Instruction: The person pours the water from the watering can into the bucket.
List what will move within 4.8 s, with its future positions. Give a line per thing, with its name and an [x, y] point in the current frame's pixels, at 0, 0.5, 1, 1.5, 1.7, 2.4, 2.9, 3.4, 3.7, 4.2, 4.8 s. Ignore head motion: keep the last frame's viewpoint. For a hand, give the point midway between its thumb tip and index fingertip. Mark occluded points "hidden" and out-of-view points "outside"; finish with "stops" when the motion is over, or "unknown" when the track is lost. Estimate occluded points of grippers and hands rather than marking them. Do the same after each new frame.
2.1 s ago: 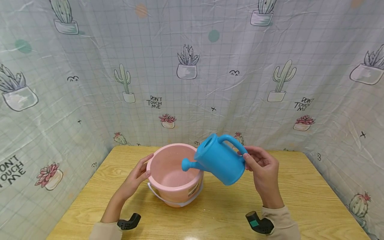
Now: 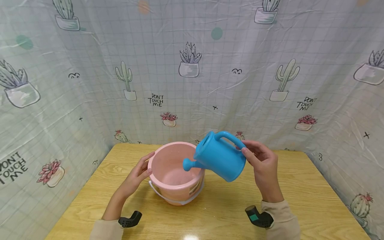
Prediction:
blue plastic watering can: [221, 157] [221, 156] [220, 156] [220, 155] [220, 155] [219, 155] [219, 156] [217, 159] [220, 165] [218, 179] [219, 178]
right hand: [243, 146] [243, 144] [242, 144] [241, 144] [241, 144] [240, 143] [239, 143] [236, 147] [235, 151] [231, 160] [233, 162]

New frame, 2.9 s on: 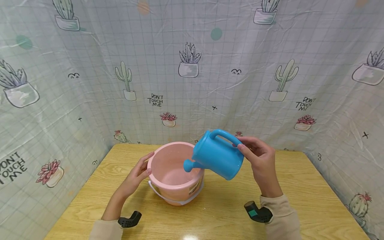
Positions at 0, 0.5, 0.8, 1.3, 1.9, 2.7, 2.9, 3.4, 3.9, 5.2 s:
blue plastic watering can: [218, 155] [216, 158] [219, 164] [217, 179] [218, 178] [226, 174] [230, 171] [232, 167] [232, 164] [229, 164]
right hand: [239, 143] [235, 147] [234, 151] [231, 160] [233, 161] [243, 158] [248, 157] [252, 154] [251, 152] [243, 155]

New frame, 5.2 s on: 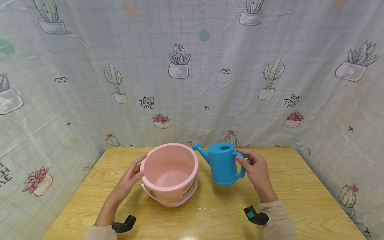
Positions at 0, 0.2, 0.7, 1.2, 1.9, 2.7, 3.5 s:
blue plastic watering can: [223, 163] [223, 164] [221, 163] [220, 165] [217, 167] [218, 169] [216, 174]
right hand: [236, 153] [235, 153] [233, 155] [231, 157] [226, 160] [225, 167] [228, 179]

